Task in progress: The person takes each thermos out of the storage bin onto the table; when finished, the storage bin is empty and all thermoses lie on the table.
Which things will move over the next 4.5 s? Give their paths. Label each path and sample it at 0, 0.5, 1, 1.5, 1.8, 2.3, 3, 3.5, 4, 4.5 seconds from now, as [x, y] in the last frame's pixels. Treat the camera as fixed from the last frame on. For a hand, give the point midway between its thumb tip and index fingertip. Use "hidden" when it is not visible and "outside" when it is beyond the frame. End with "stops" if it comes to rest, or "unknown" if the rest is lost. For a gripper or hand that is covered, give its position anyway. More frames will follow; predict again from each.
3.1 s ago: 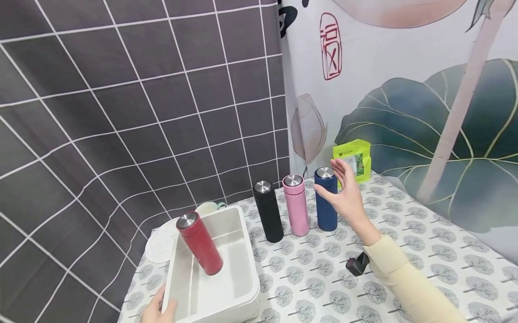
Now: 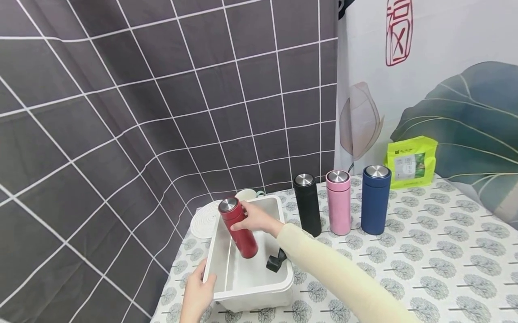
red thermos: [239, 228] [237, 230] [240, 226] [243, 213] [248, 204] [261, 196] [295, 191] [317, 191] [339, 201] [359, 206]
right hand: [235, 218] [233, 217] [237, 211] [242, 201] [248, 190] [261, 181] [296, 174] [319, 173] [341, 184] [363, 187]

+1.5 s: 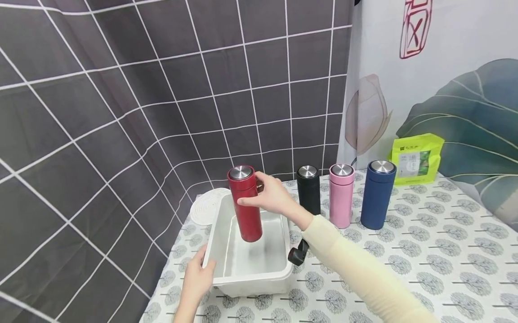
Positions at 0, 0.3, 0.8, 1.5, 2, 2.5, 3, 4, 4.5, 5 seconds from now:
red thermos: [246, 204] [252, 195] [265, 188] [300, 185] [322, 185] [343, 197] [363, 202] [407, 200] [413, 197] [413, 195]
right hand: [245, 192] [252, 181] [266, 173] [302, 167] [325, 167] [346, 179] [368, 183] [417, 183] [424, 183] [425, 183]

